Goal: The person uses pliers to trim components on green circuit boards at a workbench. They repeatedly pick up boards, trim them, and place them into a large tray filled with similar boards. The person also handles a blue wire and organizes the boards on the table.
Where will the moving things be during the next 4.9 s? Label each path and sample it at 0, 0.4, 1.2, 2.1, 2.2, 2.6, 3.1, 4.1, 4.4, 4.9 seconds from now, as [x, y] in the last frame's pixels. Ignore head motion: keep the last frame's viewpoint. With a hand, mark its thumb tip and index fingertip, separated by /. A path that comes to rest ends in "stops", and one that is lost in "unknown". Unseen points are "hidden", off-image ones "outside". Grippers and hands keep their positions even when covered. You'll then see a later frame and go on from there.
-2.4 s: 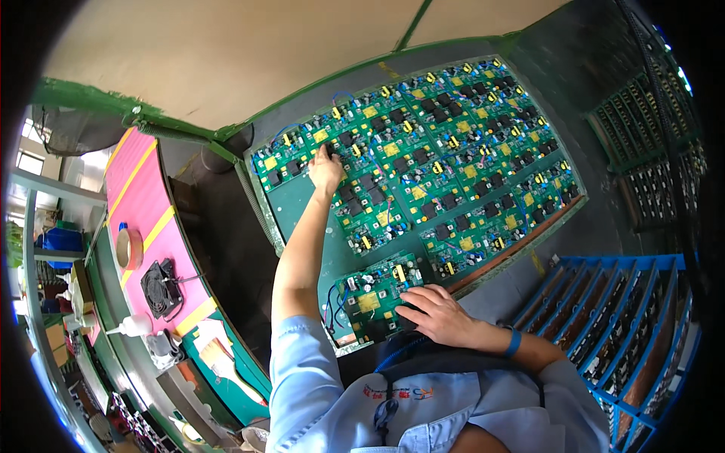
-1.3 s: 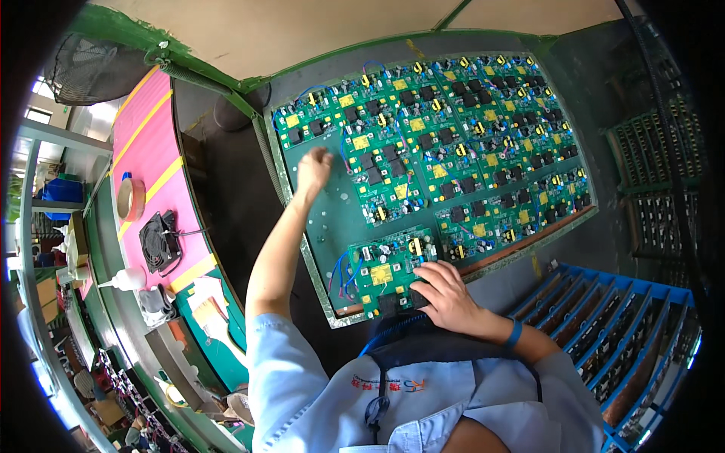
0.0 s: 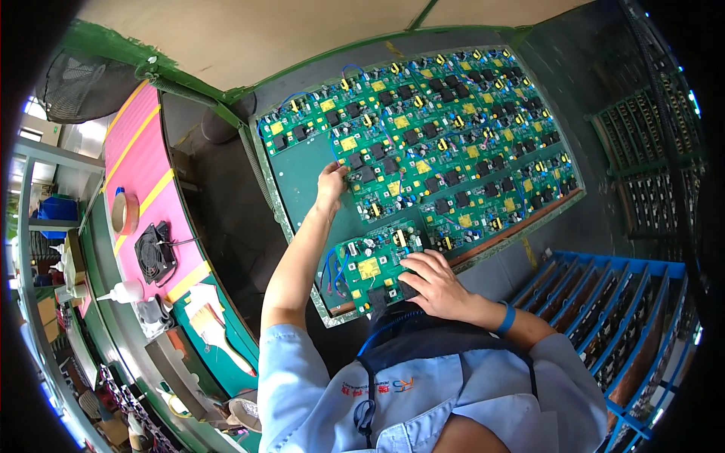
green circuit board: [382, 266] [357, 177] [306, 172] [305, 165] stops
green circuit board: hidden [379, 265] [379, 265] [360, 253] [319, 226] [310, 218] [325, 215] stops
left hand: [344, 165]/[339, 161] [290, 189]/[294, 186] [374, 308]/[352, 267] [352, 299]/[341, 272] [321, 276]/[304, 251] [306, 254]/[300, 232] [318, 248]/[314, 230] [287, 181]/[286, 186] stops
right hand: [412, 301]/[404, 279] [398, 228]/[389, 194] [324, 188]/[319, 175] [426, 241]/[425, 229] [419, 251]/[419, 237] [389, 233]/[385, 221] [388, 292]/[380, 275] stops

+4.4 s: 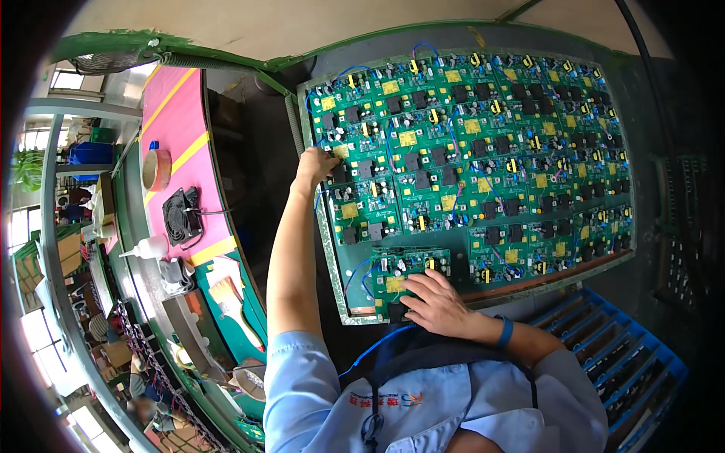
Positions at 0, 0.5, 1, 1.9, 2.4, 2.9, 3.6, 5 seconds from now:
green circuit board: hidden hidden hidden [184, 386] [191, 354] [181, 370] [247, 441] hidden
green circuit board: hidden hidden hidden [245, 445] [245, 445] [245, 445] [245, 445] [254, 423]
left hand: [335, 160]/[333, 165] [332, 162]/[329, 164] [305, 159]/[303, 159] [217, 383]/[214, 381] [197, 360]/[200, 356] [189, 374]/[185, 368] [272, 434]/[274, 429] [269, 439]/[270, 433]

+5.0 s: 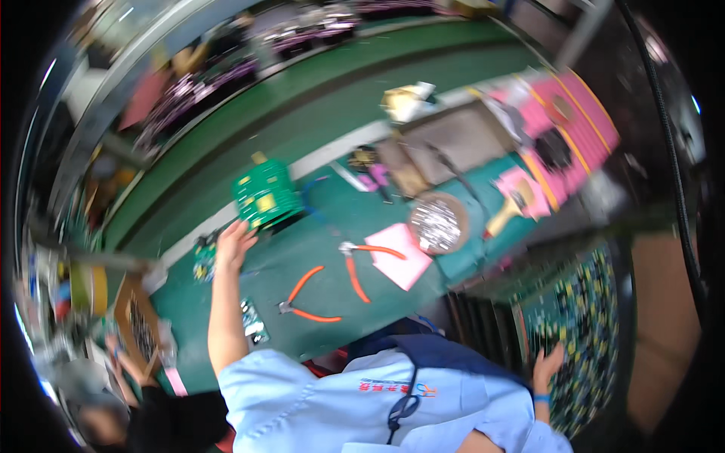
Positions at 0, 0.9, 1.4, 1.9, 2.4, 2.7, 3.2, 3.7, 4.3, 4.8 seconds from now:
green circuit board: hidden [554, 335] [565, 344] [560, 370] [541, 344] [540, 345] [545, 350] stops
green circuit board: hidden hidden [536, 328] [535, 315] [507, 295] [509, 301] [500, 305] [513, 310] [532, 308] [540, 315]
left hand: [242, 222]/[242, 218] [529, 300]/[528, 296] [547, 323]/[531, 311] [538, 300]/[533, 298] [510, 278]/[505, 276] [511, 285]/[507, 283] [501, 292]/[496, 287] [496, 278]/[496, 291] [477, 306]/[478, 302] [482, 301]/[481, 297]
right hand: [543, 352]/[560, 342] [536, 349]/[551, 343] [546, 362]/[559, 357] [542, 385]/[556, 380] [524, 358]/[537, 351] [525, 360]/[538, 354] [525, 354]/[544, 343] [512, 341]/[525, 330] [517, 326]/[529, 319] [534, 336]/[550, 325]

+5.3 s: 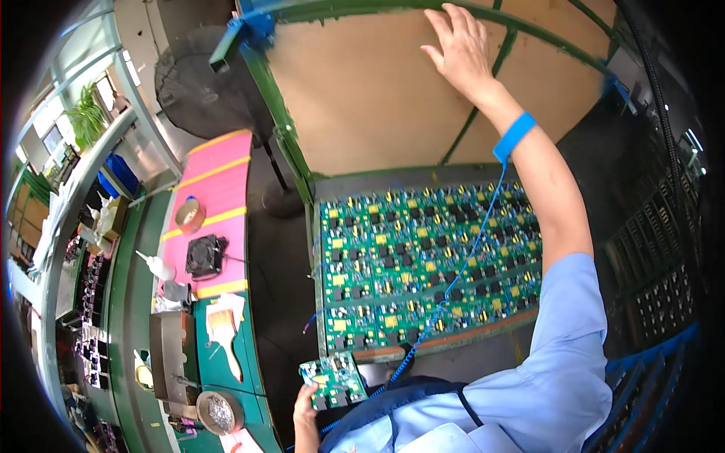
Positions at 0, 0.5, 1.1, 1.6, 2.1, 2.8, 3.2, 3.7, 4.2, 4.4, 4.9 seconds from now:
green circuit board: [333, 382] [301, 398] [326, 439] [290, 434] [318, 343] [384, 182] [391, 196] [385, 189] [379, 184] stops
green circuit board: hidden hidden hidden hidden hidden [350, 216] [338, 198] [336, 192] stops
large green tray with tan underside: [419, 91] [432, 122] [442, 257] [431, 258] stops
left hand: [317, 386]/[323, 377] [301, 405]/[305, 398] [309, 442]/[313, 430] [272, 446]/[271, 430] [293, 344]/[299, 332] [327, 202]/[331, 208] [323, 188]/[309, 182] [328, 215]/[327, 200] [328, 207]/[326, 201] [337, 232]/[332, 219] outside
right hand: [429, 40]/[437, 12] [413, 40]/[425, 12] [469, 294]/[437, 283] [445, 327]/[421, 320] [373, 375]/[352, 354] [393, 209]/[394, 190] [405, 215]/[399, 199] [399, 205]/[392, 192] [394, 197]/[389, 187] [390, 188]/[387, 177] [303, 327]/[288, 328]

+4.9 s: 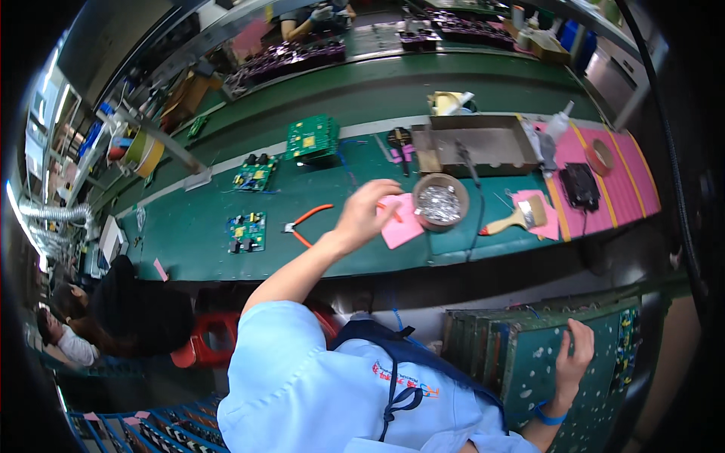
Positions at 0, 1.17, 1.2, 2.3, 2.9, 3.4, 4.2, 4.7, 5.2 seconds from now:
green circuit board: [256, 173] [262, 175] [260, 177] [551, 344] [591, 355] [586, 413] [596, 377] stops
green circuit board: hidden hidden hidden hidden hidden [584, 351] [603, 331] stops
left hand: [397, 206]/[398, 194] [250, 170]/[255, 173] [248, 171]/[254, 174] [550, 318]/[552, 320] [600, 333]/[594, 338] [565, 345]/[578, 344] [589, 323]/[596, 324] [570, 316]/[585, 314] [384, 181]/[389, 171]
right hand: [567, 335]/[572, 322] [297, 257]/[291, 246] [297, 258]/[291, 247] [506, 391]/[537, 379] [573, 374]/[587, 370] [564, 425]/[576, 422] [577, 395]/[590, 387] stops

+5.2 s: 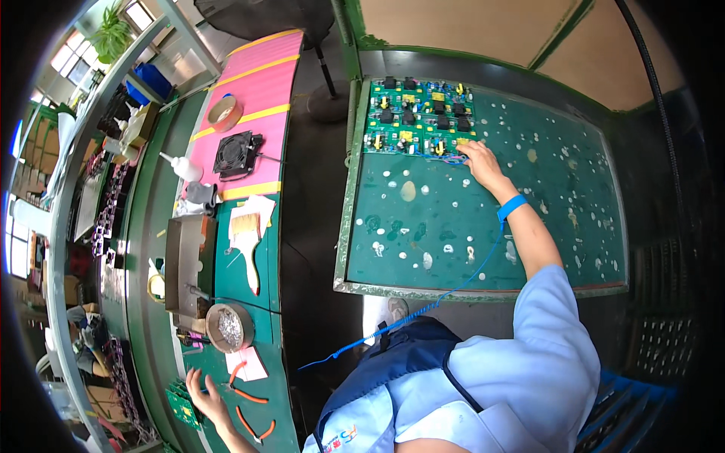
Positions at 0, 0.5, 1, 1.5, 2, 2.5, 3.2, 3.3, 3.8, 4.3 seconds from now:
green circuit board: [183, 403] [183, 403] [183, 403] [183, 403] [198, 380] [198, 389] [198, 386] [197, 385] [199, 386] [193, 396]
green circuit board: hidden hidden [170, 451] [170, 451] [170, 451] [170, 434] [194, 451] outside outside outside
left hand: [207, 379]/[199, 373] [236, 447]/[229, 446] outside [203, 441]/[203, 438] [190, 437]/[191, 437] [178, 438]/[177, 435] outside outside outside [190, 412]/[193, 407]
right hand: [468, 161]/[459, 147] [469, 151]/[460, 138] [334, 261]/[319, 251] [197, 413]/[186, 407] [183, 378]/[178, 355] [186, 383]/[182, 363] [180, 384]/[186, 375] [180, 384]/[184, 374] [182, 384]/[188, 372] [180, 398]/[178, 386]

